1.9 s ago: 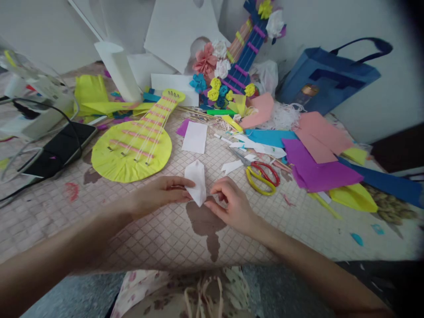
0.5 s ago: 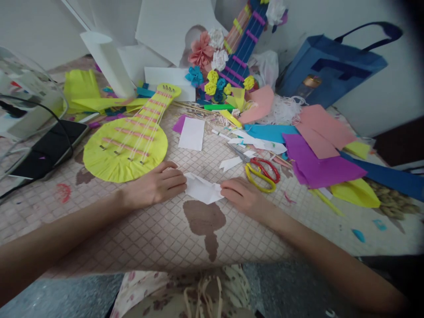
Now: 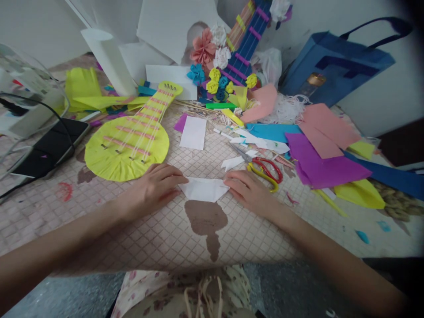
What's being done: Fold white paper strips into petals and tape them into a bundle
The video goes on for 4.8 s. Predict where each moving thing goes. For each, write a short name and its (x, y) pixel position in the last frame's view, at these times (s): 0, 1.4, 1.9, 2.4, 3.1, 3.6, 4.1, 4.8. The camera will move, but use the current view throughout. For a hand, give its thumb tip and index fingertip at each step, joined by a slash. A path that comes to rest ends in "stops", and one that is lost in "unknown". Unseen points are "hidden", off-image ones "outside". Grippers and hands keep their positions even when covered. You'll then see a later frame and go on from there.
left hand: (177, 189)/(188, 184) (178, 193)/(191, 194) (179, 192)/(189, 194) (171, 197)/(186, 198) (173, 194)/(186, 195) (168, 194)/(184, 191) (165, 198)/(183, 198) (173, 196)/(189, 199)
right hand: (233, 189)/(225, 185) (228, 199)/(221, 199) stops

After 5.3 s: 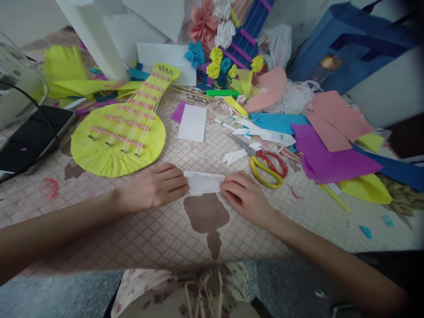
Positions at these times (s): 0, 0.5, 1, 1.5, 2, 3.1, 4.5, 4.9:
left hand: (182, 189)/(188, 192) (185, 184)/(188, 185) (186, 182)/(187, 184) (188, 181)/(186, 184) (189, 180)/(186, 183) (188, 180)/(185, 183) (194, 181)/(191, 181) (190, 180)/(190, 180)
right hand: (225, 191)/(220, 193) (226, 190)/(223, 192) (225, 188)/(225, 190) (224, 187)/(226, 191) (224, 186)/(227, 190) (222, 185)/(224, 187) (211, 184)/(218, 185) (220, 185)/(219, 185)

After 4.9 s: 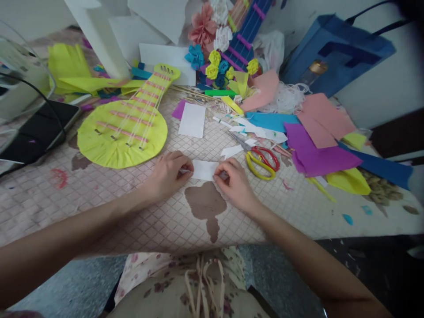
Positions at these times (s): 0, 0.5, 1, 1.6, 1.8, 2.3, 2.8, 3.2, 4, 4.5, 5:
left hand: (190, 172)/(190, 172) (186, 170)/(195, 166) (187, 170)/(193, 166) (188, 180)/(195, 173) (188, 176)/(195, 172) (190, 164)/(192, 166) (190, 163)/(188, 165) (188, 163)/(188, 164) (187, 166)/(196, 166) (205, 166)/(200, 167) (203, 165)/(199, 166)
right hand: (218, 176)/(218, 177) (224, 177)/(216, 168) (219, 180)/(214, 175) (223, 183)/(214, 181) (223, 179)/(216, 178) (222, 168)/(222, 172) (221, 168)/(223, 171) (220, 169)/(222, 169) (222, 168)/(220, 169) (223, 166)/(220, 167) (213, 199)/(211, 170)

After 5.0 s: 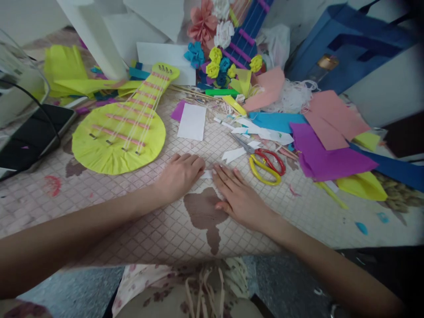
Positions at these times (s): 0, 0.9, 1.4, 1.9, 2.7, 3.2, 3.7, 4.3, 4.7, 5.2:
white paper strip folded into a petal: (207, 175) (201, 174) (202, 174) (204, 169) (201, 162) (208, 166) (209, 171) (244, 149) (240, 150) (236, 152)
left hand: (203, 170)/(199, 171) (195, 168)/(197, 169) (197, 167)/(196, 164) (203, 171)/(203, 169) (207, 164)/(203, 168) (203, 159)/(202, 152) (203, 164)/(200, 168) (245, 149)/(248, 148) (237, 150)/(239, 151) (236, 149)/(237, 151)
right hand: (214, 207)/(212, 175) (212, 170)/(209, 173) (211, 172)/(211, 172) (212, 173)/(212, 173) (212, 169)/(214, 176) (218, 168)/(214, 173) (239, 165)/(237, 170) (265, 168)/(268, 158) (271, 167)/(274, 153) (276, 170)/(277, 153)

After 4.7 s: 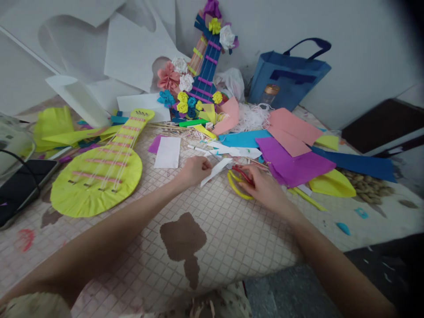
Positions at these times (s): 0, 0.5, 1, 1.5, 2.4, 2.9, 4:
white rectangular paper strip: (168, 152) (168, 152) (168, 152) (168, 152) (168, 151) (174, 170) (171, 199)
left hand: (209, 173)/(211, 173) (208, 171)/(210, 172) (207, 174)/(207, 170) (205, 184)/(212, 179) (163, 168)/(169, 168) (167, 188)/(169, 190) (163, 220)/(165, 222)
right hand: (243, 182)/(243, 169) (246, 186)/(243, 169) (240, 187)/(234, 174) (228, 172)/(220, 163) (188, 189)/(179, 184) (188, 193)/(181, 181) (182, 218)/(182, 221)

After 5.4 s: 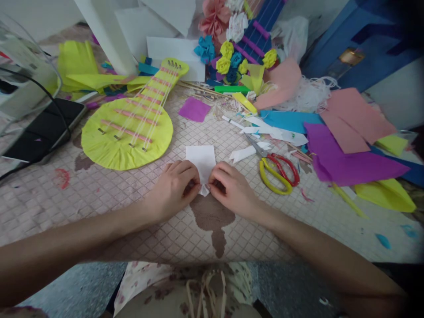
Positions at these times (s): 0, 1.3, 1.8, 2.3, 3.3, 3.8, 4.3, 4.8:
left hand: (198, 183)/(198, 186) (198, 188)/(199, 185) (197, 200)/(199, 186) (195, 186)/(199, 185) (200, 190)/(200, 192) (200, 189)/(200, 189) (203, 193)/(200, 188) (205, 194)/(203, 193)
right hand: (210, 184)/(212, 188) (211, 189)/(209, 187) (209, 198)/(207, 187) (204, 193)/(206, 185) (201, 196)/(207, 185) (211, 186)/(211, 187) (212, 184)/(211, 183) (215, 181)/(214, 178)

